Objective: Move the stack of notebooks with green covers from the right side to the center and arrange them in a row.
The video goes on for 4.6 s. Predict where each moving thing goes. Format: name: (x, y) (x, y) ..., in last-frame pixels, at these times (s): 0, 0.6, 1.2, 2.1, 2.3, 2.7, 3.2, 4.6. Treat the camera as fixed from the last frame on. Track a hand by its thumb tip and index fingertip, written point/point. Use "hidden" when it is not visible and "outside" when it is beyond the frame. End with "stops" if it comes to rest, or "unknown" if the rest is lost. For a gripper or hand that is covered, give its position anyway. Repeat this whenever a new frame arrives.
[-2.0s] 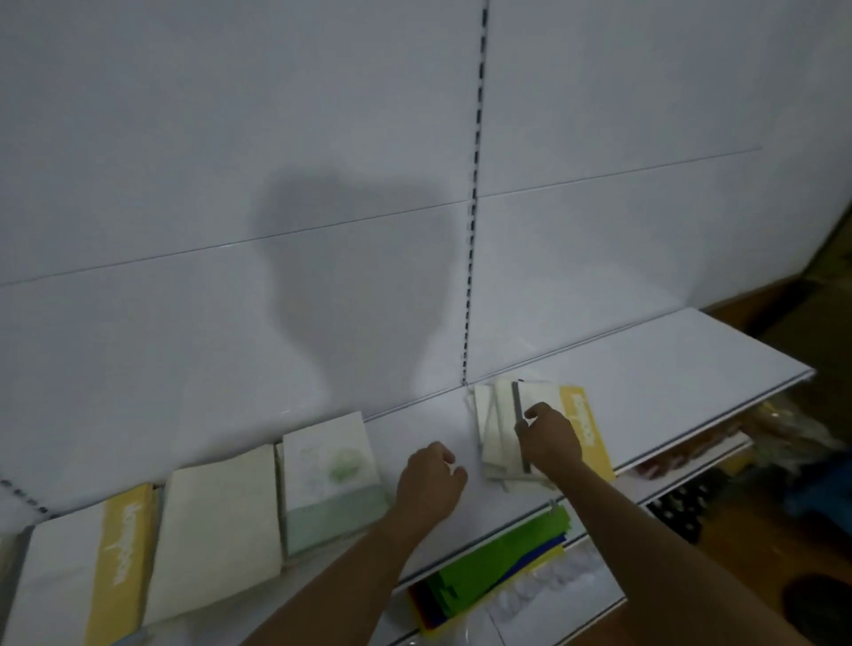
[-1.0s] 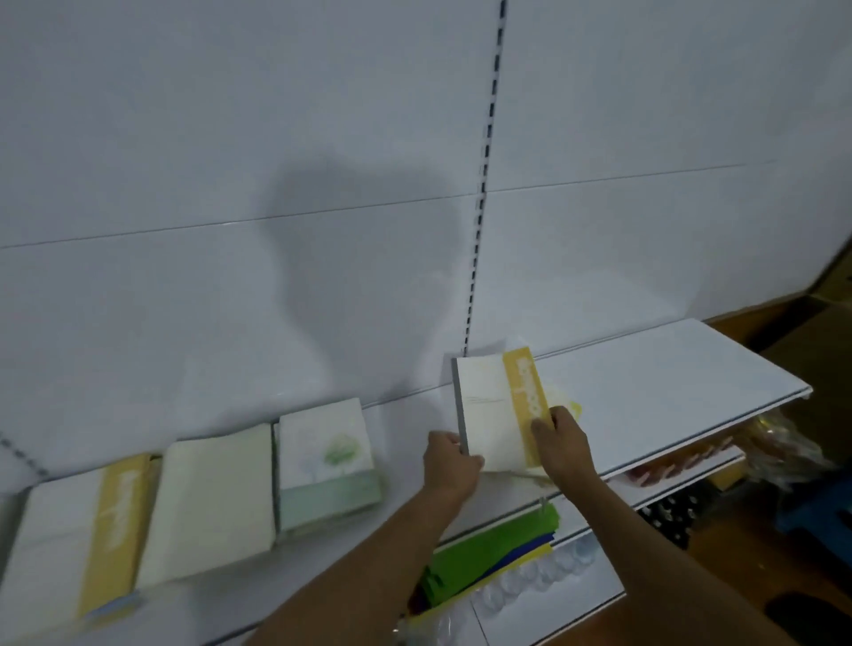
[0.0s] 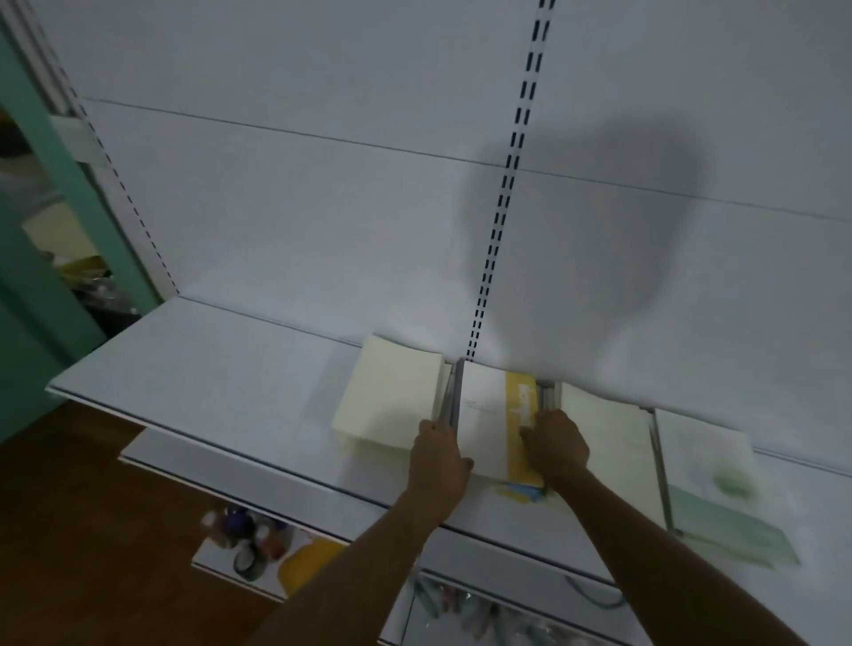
cream speckled notebook: outside outside outside outside outside outside (605, 411) (387, 387)
left hand: (473, 454)/(452, 432) (462, 451)/(453, 431) (701, 471)/(679, 457) outside outside outside (585, 463)/(569, 436) (496, 403)/(493, 395)
right hand: (525, 423)/(537, 422) (524, 422)/(537, 422) (774, 472)/(765, 465) outside outside outside (661, 427)/(670, 420) (538, 383)/(540, 373)

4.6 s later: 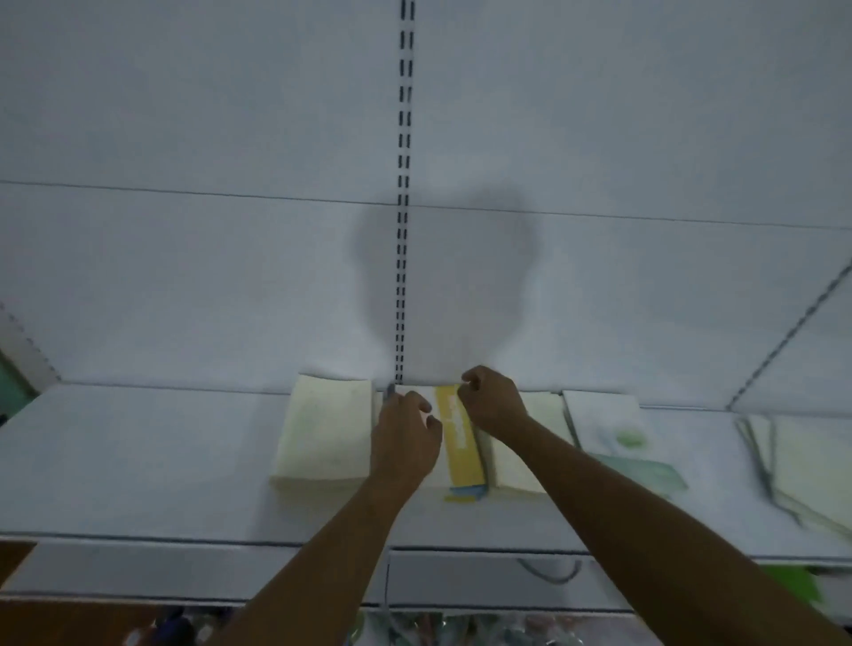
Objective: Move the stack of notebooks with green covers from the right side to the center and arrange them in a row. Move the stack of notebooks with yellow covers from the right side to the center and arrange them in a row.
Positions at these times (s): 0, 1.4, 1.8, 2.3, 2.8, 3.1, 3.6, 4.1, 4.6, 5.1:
cream speckled notebook: (815, 469) (826, 484) (799, 475) (556, 394) (354, 408) (334, 422) (326, 425) stops
green tree-cover notebook: hidden hidden hidden (792, 471) (792, 471) (792, 471) (792, 471) (792, 471) (785, 483) (786, 489)
left hand: (430, 414)/(426, 407) (823, 501)/(791, 481) (790, 493)/(770, 475) (538, 432)/(532, 418) (311, 441)/(302, 423) (291, 452)/(274, 439) (433, 422)/(425, 415) (692, 472)/(672, 456) (824, 515)/(791, 495) (807, 513)/(766, 492)
right hand: (463, 387)/(464, 379) outside (845, 486)/outside (597, 400)/(604, 395) (379, 416)/(377, 410) (354, 435)/(367, 433) (458, 403)/(456, 398) (780, 455)/(776, 450) outside (849, 521)/outside

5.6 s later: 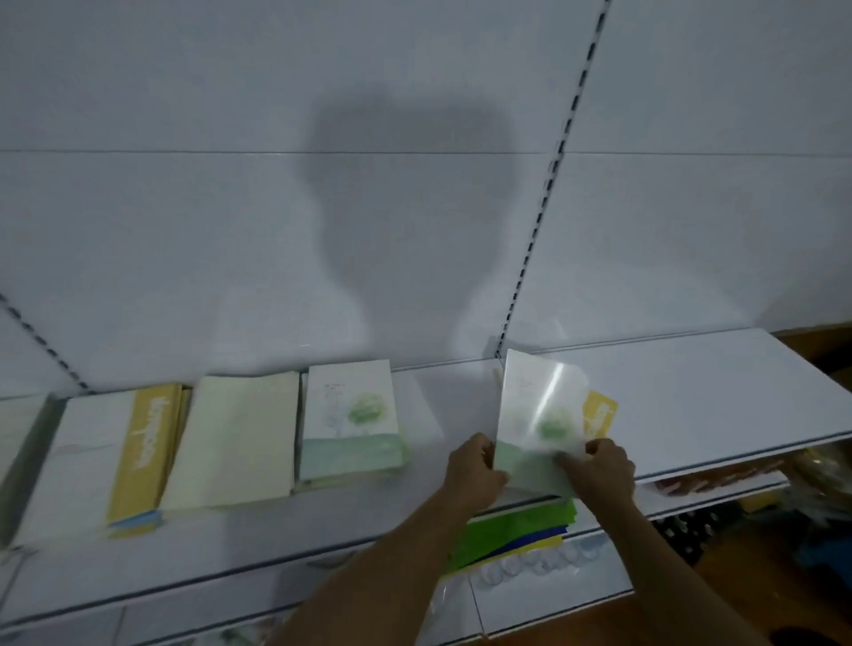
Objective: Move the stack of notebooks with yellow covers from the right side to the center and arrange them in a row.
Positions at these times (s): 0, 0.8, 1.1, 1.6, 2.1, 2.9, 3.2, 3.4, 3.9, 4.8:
green tree-cover notebook: (541, 421) (349, 412) stops
white notebook with yellow stripe: (599, 414) (599, 414) (599, 414) (559, 423) (559, 423) (436, 385) (290, 375) (182, 395) (106, 456) (109, 459)
left hand: (507, 473)/(494, 459) (312, 452)/(295, 448) (314, 447)/(301, 433) (491, 440)/(481, 427) (524, 437)/(505, 431) (383, 438)/(376, 427) (214, 447)/(201, 438) (91, 479)/(69, 471) (14, 525)/outside (208, 433)/(202, 426)
right hand: (552, 452)/(579, 456) (378, 419)/(389, 405) (392, 410)/(408, 397) (586, 428)/(609, 436) (583, 445)/(605, 442) (475, 383)/(491, 381) (323, 366)/(338, 359) (213, 383)/(234, 370) (128, 432)/(149, 404) (290, 395)/(295, 385)

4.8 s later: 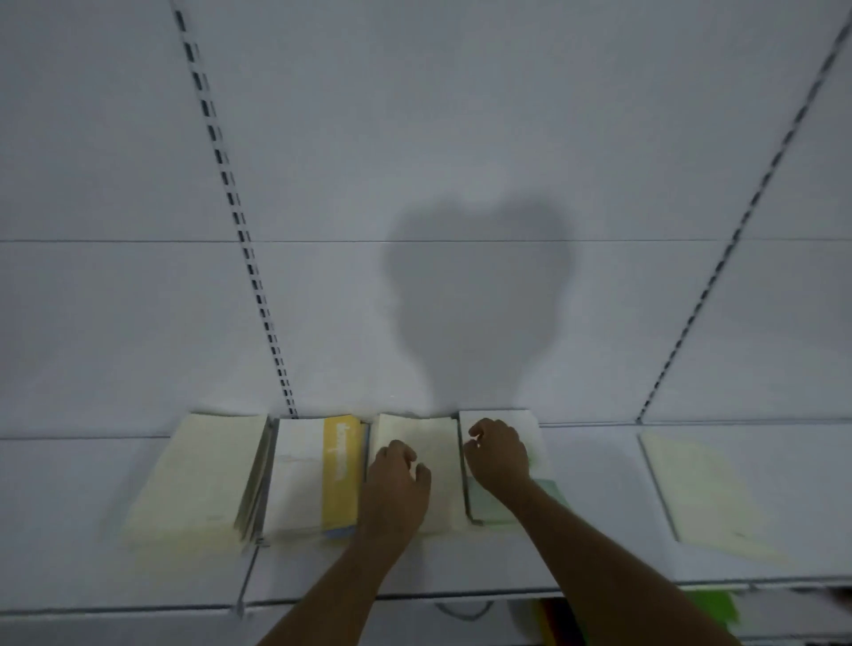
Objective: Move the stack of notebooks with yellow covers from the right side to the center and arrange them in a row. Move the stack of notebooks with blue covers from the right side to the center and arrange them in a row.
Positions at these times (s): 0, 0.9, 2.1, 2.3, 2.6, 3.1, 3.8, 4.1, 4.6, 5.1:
cream speckled notebook: (703, 493) (705, 485) (442, 443) (416, 461) (412, 466) stops
left hand: (420, 462)/(413, 455) (706, 520)/(665, 503) (415, 481)/(400, 462) (389, 494)/(371, 472) (385, 496)/(362, 478) (460, 468)/(442, 449) (506, 457)/(476, 452) (512, 459)/(485, 459) (534, 470)/(483, 460) (541, 464)/(483, 451)
right hand: (472, 438)/(472, 430) (715, 486)/(741, 480) (464, 441)/(476, 424) (437, 458)/(454, 430) (437, 466)/(451, 450) (489, 441)/(500, 427) (525, 455)/(533, 462) (534, 463)/(543, 469) (539, 467)/(544, 470) (542, 469)/(545, 468)

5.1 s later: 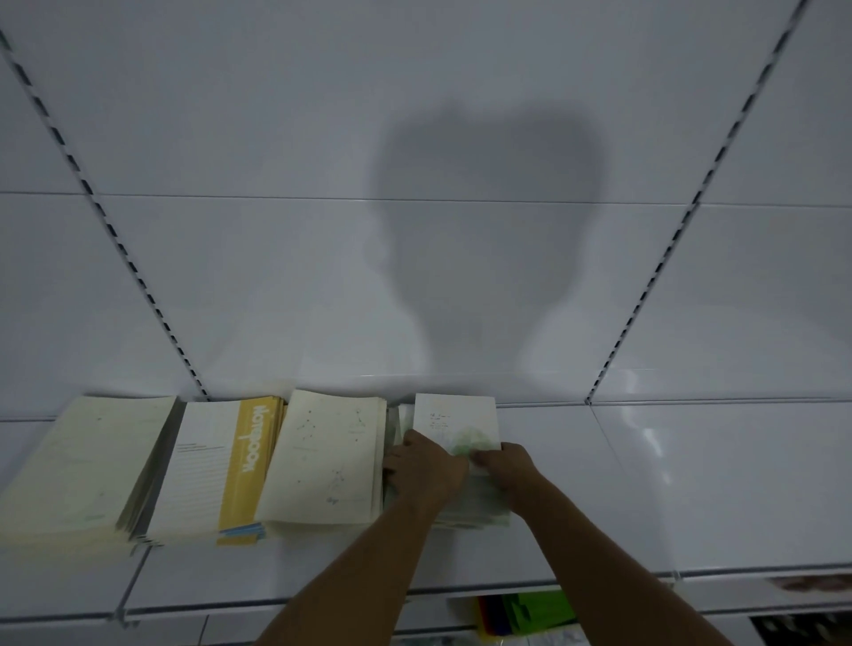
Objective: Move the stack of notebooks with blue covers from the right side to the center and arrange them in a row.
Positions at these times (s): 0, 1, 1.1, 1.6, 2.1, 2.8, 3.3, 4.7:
green tree-cover notebook: (459, 446) (476, 449) (482, 452) (473, 463) (485, 447) (487, 491) (479, 504) (477, 486)
stack of green tree-cover notebooks: (461, 459) (477, 464) (482, 465) (472, 479) (484, 447) (487, 476) (480, 489) (478, 474)
left hand: (468, 454)/(409, 438) (465, 451)/(406, 439) (464, 453)/(407, 448) (484, 467)/(440, 468) (483, 477)/(454, 419) (476, 476)/(447, 433) (409, 444)/(454, 450) (435, 495)/(424, 452)
right hand: (471, 458)/(477, 455) (484, 456)/(491, 456) (487, 456)/(496, 459) (486, 454)/(497, 462) (556, 420)/(509, 417) (552, 450)/(512, 447) (544, 470)/(509, 468) (515, 502)/(517, 470)

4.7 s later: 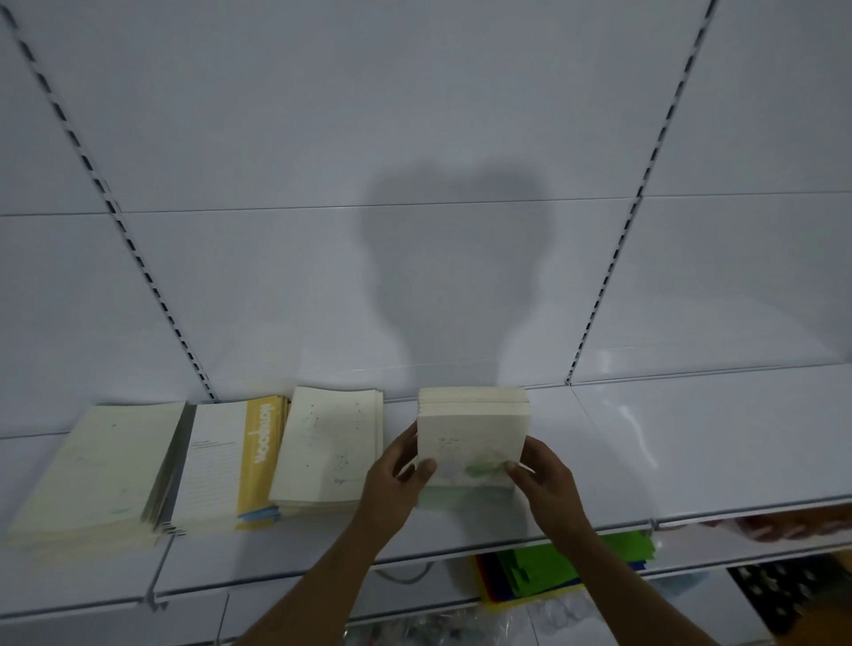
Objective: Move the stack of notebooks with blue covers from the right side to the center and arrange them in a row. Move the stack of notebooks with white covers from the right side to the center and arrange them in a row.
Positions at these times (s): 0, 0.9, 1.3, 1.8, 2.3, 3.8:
green tree-cover notebook: (471, 450) (473, 440) (479, 434) stops
cream speckled notebook: (326, 445) (326, 445) (326, 445) (326, 445) (333, 442) (361, 440)
stack of cream speckled notebooks: (328, 450) (328, 450) (328, 450) (328, 450) (335, 448) (363, 448)
left hand: (434, 462)/(422, 428) (436, 424)/(434, 452) (441, 417)/(438, 446) (408, 393)/(412, 414) (302, 422)/(282, 422) (342, 417)/(308, 424)
right hand: (505, 464)/(506, 437) (496, 427)/(504, 437) (499, 420)/(513, 437) (495, 398)/(511, 391) (360, 420)/(373, 428) (372, 438)/(379, 440)

